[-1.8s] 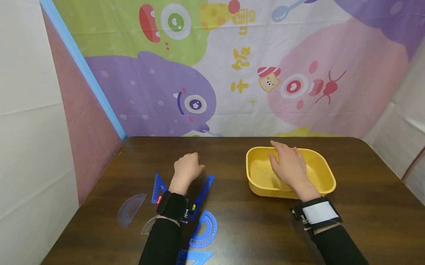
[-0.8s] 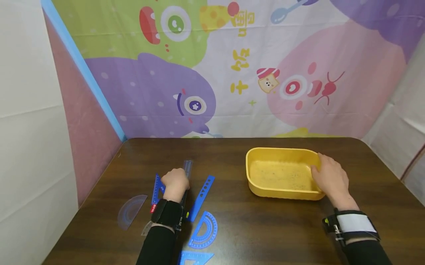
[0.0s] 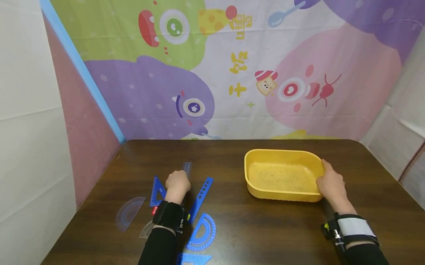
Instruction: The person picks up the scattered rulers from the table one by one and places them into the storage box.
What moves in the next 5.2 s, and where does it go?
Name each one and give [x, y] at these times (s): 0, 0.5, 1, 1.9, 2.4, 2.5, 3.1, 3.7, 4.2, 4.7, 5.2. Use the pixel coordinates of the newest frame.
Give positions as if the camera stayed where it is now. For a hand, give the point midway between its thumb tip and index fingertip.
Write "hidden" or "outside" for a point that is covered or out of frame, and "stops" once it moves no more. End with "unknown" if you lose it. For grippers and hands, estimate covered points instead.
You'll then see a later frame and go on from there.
clear straight ruler: [187, 171] [186, 169] [184, 164] [231, 156] [258, 167] [261, 170] [269, 179] [278, 182] [285, 187] stops
left hand: [185, 179] [184, 179] [183, 176] [224, 157] [254, 166] [256, 168] [265, 179] [272, 182] [272, 180] [226, 165] [205, 182]

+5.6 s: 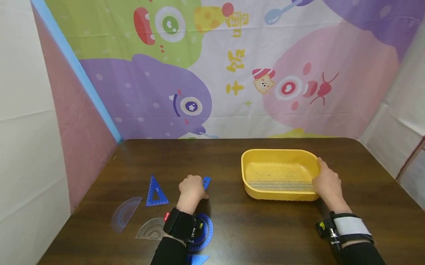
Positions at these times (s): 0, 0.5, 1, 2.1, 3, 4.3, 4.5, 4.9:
blue straight stencil ruler: [206, 183] [207, 183] [206, 180] [204, 174] [203, 175] [217, 168] [223, 167] [241, 164]
left hand: [202, 188] [202, 185] [201, 183] [198, 178] [204, 169] [217, 164] [222, 163] [234, 160]

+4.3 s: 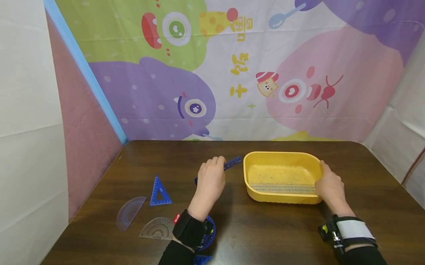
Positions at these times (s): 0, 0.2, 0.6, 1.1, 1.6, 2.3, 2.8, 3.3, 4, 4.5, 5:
blue straight stencil ruler: [220, 169] [226, 168] [243, 166] [254, 169] [267, 172] [268, 178] [271, 183] [273, 186] [267, 188] [281, 190] [281, 190]
left hand: [220, 165] [225, 164] [237, 162] [247, 164] [258, 166] [268, 176] [272, 183] [271, 183] [276, 186] [262, 179] [236, 166]

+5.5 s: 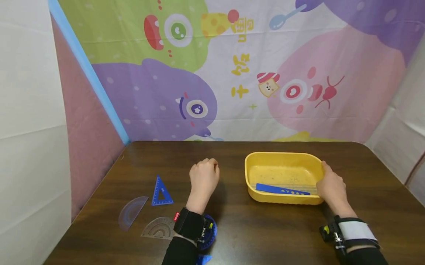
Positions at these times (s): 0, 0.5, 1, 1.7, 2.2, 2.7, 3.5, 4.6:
small blue triangular set square: [161, 194] [161, 194] [161, 194] [161, 194] [160, 191] [164, 183] [166, 181] [169, 180]
left hand: [215, 162] [193, 163] [179, 168] [169, 180] [171, 185] [169, 185] stops

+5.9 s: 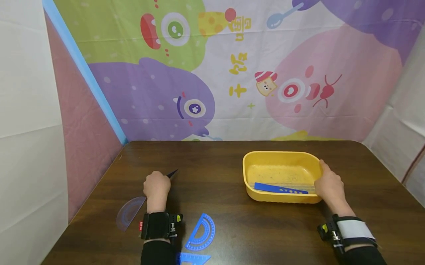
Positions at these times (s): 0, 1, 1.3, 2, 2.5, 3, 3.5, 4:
small blue triangular set square: [169, 177] [166, 164] [169, 161] [186, 157] [196, 154] [213, 155] [225, 156] [239, 162]
left hand: [163, 177] [164, 172] [166, 167] [179, 159] [190, 157] [206, 156] [217, 157] [230, 162]

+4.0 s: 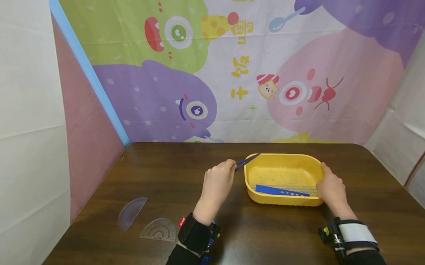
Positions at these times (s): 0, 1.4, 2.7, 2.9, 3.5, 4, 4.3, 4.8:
small blue triangular set square: [241, 163] [266, 177] [268, 185] stops
left hand: [232, 163] [252, 176] [258, 188] [254, 184] [226, 170] [191, 164] [174, 167] [156, 174]

